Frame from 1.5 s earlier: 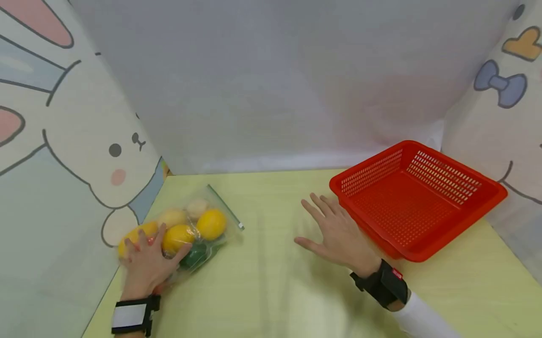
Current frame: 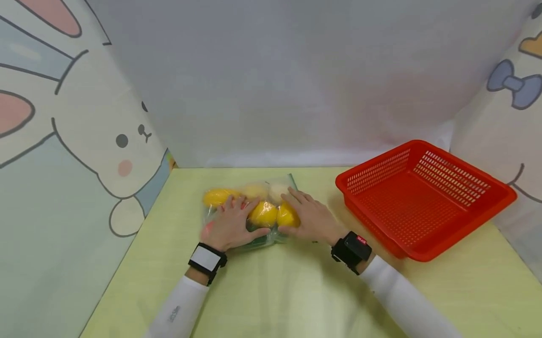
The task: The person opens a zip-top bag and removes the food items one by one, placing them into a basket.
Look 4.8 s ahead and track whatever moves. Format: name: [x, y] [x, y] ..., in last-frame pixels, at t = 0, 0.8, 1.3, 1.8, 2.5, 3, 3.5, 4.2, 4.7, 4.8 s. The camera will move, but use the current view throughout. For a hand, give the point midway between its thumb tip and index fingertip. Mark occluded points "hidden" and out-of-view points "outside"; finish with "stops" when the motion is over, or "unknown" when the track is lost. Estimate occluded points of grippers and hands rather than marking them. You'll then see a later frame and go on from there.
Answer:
clear zip-top bag: [252, 214] [275, 214] [276, 219] [275, 220] [285, 221] [287, 221] [287, 221] [284, 215] [286, 209] [287, 207]
white steamed bun: [279, 192] [304, 197] [309, 202] [311, 212] [313, 225] [314, 231] [314, 233] [309, 235] [305, 214] [305, 211]
yellow lemon: [287, 216] [304, 226] [299, 237] [300, 237] [290, 244] [287, 248] [286, 246] [278, 237] [273, 219] [271, 215]
pale yellow pear: [255, 192] [280, 192] [286, 195] [287, 195] [299, 202] [303, 206] [303, 206] [302, 210] [306, 200] hidden
yellow lemon: [263, 214] [281, 214] [281, 215] [281, 216] [282, 217] [283, 218] [284, 218] [280, 215] hidden hidden
left hand: [269, 215] [284, 211] [281, 213] [270, 225] [275, 214] [269, 231] [280, 266] [267, 248] [253, 229] [252, 221]
right hand: [285, 212] [303, 221] [302, 220] [304, 202] [315, 221] [331, 239] [342, 243] [339, 247] [344, 223] [347, 219]

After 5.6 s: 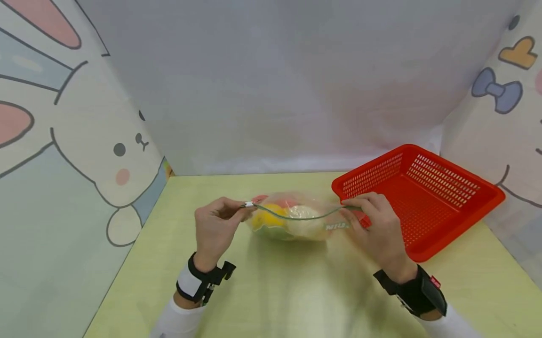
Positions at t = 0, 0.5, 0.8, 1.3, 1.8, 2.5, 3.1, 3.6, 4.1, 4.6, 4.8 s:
clear zip-top bag: [293, 217] [293, 221] [292, 223] [291, 223] [291, 224] [292, 224] [294, 222] [295, 217] [295, 224] [295, 225] [295, 229]
yellow lemon: [268, 217] [271, 224] [267, 229] [272, 229] [275, 229] [274, 226] [272, 221] [274, 223] [285, 242] [285, 242] [285, 246]
left hand: [255, 208] [267, 215] [268, 214] [269, 214] [269, 214] [264, 210] [256, 206] [257, 212] [289, 231] [292, 231] [287, 224]
right hand: [344, 208] [282, 228] [267, 214] [273, 215] [288, 218] [314, 220] [344, 215] [354, 209] [348, 211] [345, 211] [350, 211]

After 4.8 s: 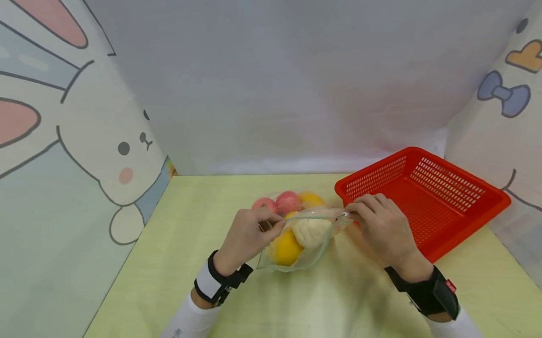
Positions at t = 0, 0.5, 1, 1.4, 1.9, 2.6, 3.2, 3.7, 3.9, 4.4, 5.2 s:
white steamed bun: [312, 231] [318, 250] [313, 254] [311, 253] [306, 250] [341, 200] [364, 198] [363, 201] [371, 202] stops
right hand: [352, 213] [339, 227] [311, 256] [313, 249] [308, 248] [343, 204] [363, 200] [360, 206] [357, 198] [328, 223] [283, 247]

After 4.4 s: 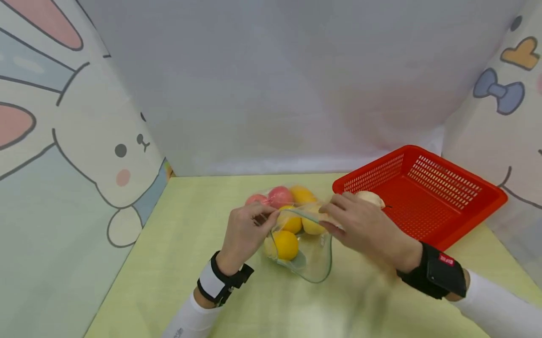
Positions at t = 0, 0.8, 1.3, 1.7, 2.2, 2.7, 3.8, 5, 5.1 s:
yellow lemon: [284, 245] [274, 247] [271, 247] [286, 249] [332, 223] [376, 178] [387, 190] stops
right hand: [326, 223] [281, 246] [284, 245] [289, 245] [333, 224] [377, 182] [382, 180] [297, 248] [297, 241]

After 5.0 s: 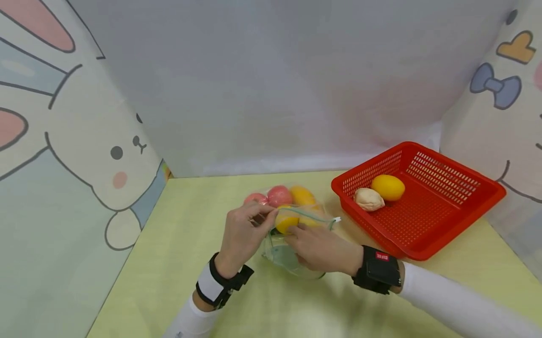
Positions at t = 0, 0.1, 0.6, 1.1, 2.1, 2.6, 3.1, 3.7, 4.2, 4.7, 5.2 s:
pale yellow pear: [312, 219] [312, 219] hidden hidden [348, 215] [384, 179] [403, 163] [405, 168] [403, 174] [406, 176] [410, 181]
right hand: [297, 248] [297, 241] [307, 212] [308, 214] [350, 218] [386, 181] [407, 164] [408, 171] [407, 172] [382, 169] [310, 233]

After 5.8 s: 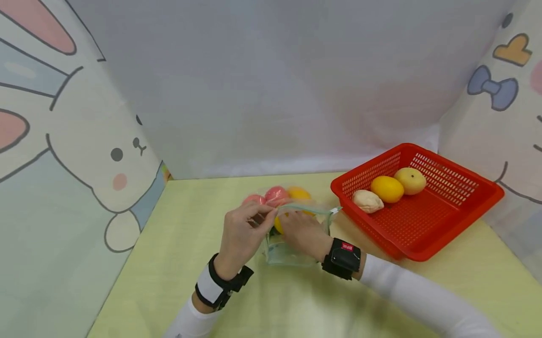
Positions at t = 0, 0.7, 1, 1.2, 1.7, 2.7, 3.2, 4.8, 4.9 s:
yellow lemon: [282, 223] [281, 229] [287, 231] [300, 238] [361, 212] [379, 218] stops
right hand: [285, 225] [283, 230] [289, 234] [298, 241] [357, 216] [379, 227] [370, 210] unknown

